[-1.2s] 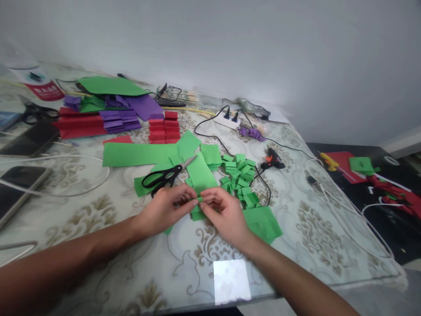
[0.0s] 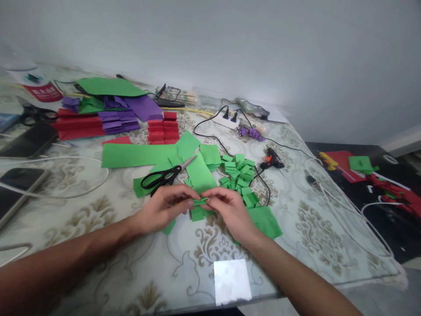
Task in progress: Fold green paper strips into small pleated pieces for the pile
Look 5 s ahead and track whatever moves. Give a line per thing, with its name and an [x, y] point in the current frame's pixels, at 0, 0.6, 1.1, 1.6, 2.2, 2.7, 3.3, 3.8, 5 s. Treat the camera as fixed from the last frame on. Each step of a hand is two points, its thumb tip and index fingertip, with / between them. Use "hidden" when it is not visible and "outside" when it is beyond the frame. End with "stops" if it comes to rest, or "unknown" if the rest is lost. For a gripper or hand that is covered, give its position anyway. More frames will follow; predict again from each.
left hand: [193, 201]/[199, 200] [195, 204]/[196, 196] [196, 204]/[196, 198] [195, 203]/[196, 201] [193, 200]/[192, 206] [196, 200]/[192, 207] [193, 200]/[191, 208] [194, 201]/[191, 208] [194, 202]/[187, 207]
right hand: [205, 199]/[201, 195] [198, 203]/[202, 194] [196, 203]/[199, 198] [196, 202]/[199, 200] [196, 201]/[198, 204] [196, 203]/[198, 207] [197, 203]/[199, 210] [199, 198]/[197, 209] [194, 208]/[202, 213]

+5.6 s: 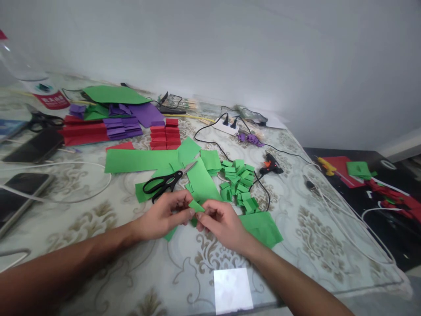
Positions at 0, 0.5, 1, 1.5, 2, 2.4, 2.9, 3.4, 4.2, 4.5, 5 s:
left hand: [197, 210]/[189, 211] [197, 208]/[188, 209] [196, 208]/[187, 209] [194, 206]/[186, 207] [194, 212]/[187, 214] [195, 209]/[187, 216] [195, 212]/[187, 219] [196, 208]/[187, 216] [194, 220]/[188, 224] [195, 218]/[187, 223] [194, 216]/[185, 221]

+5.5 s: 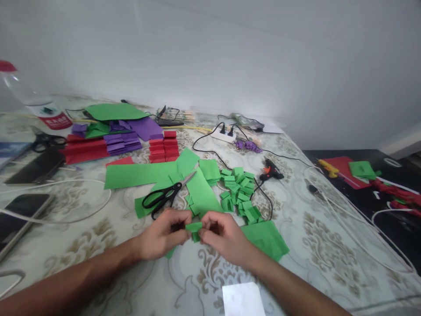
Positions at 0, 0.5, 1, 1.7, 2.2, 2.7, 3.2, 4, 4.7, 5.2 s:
left hand: [191, 233]/[180, 235] [190, 238]/[182, 239] [191, 237]/[180, 240] [193, 236]/[182, 240] [194, 236]/[184, 240] [197, 231]/[188, 237] [196, 232]/[187, 238] [197, 232]/[187, 239] [196, 222]/[186, 238] [196, 221]/[184, 238]
right hand: [200, 233]/[203, 234] [198, 239]/[203, 242] [201, 238]/[208, 242] [201, 234]/[211, 239] [194, 226]/[206, 242] [194, 224]/[199, 236] [194, 234]/[200, 237] [195, 230]/[204, 242] [194, 224]/[198, 243] [194, 223]/[201, 239]

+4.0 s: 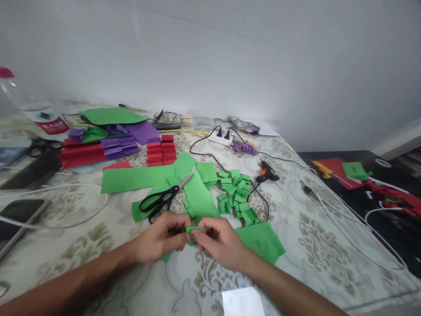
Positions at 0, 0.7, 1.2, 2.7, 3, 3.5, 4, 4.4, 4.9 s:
left hand: [194, 234]/[184, 242] [193, 225]/[184, 240] stops
right hand: [192, 233]/[201, 244] [191, 226]/[195, 245] [191, 225]/[198, 241] [195, 225]/[195, 235] [194, 223]/[204, 239] [193, 224]/[204, 240] stops

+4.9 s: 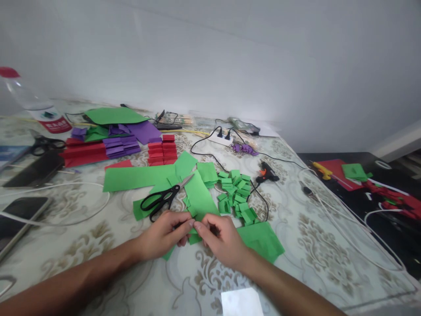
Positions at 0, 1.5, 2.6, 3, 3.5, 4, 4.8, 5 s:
left hand: [194, 221]/[183, 240] [195, 222]/[184, 239] [195, 221]/[185, 239] [195, 222]/[184, 239] [194, 221]/[184, 239] [194, 220]/[184, 238] [195, 221]/[191, 230] [196, 223]/[191, 228]
right hand: [195, 223]/[207, 240] [194, 222]/[205, 239] [196, 221]/[206, 239] [196, 221]/[206, 239] [196, 221]/[205, 238] [197, 219]/[207, 236] [198, 220]/[199, 232] [199, 218]/[199, 228]

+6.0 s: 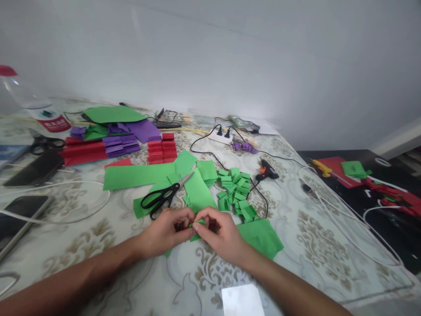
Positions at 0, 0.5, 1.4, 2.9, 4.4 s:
small folded green paper strip: [197, 223] [199, 223] [201, 217] [198, 212] [198, 213]
left hand: [196, 229]/[189, 231] [198, 229]/[193, 233] [199, 229]/[197, 229] [197, 222]/[194, 216] [197, 222]/[194, 215]
right hand: [195, 225]/[195, 226] [198, 225]/[197, 226] [200, 224]/[196, 214] [200, 218]/[200, 207] [199, 220]/[201, 210]

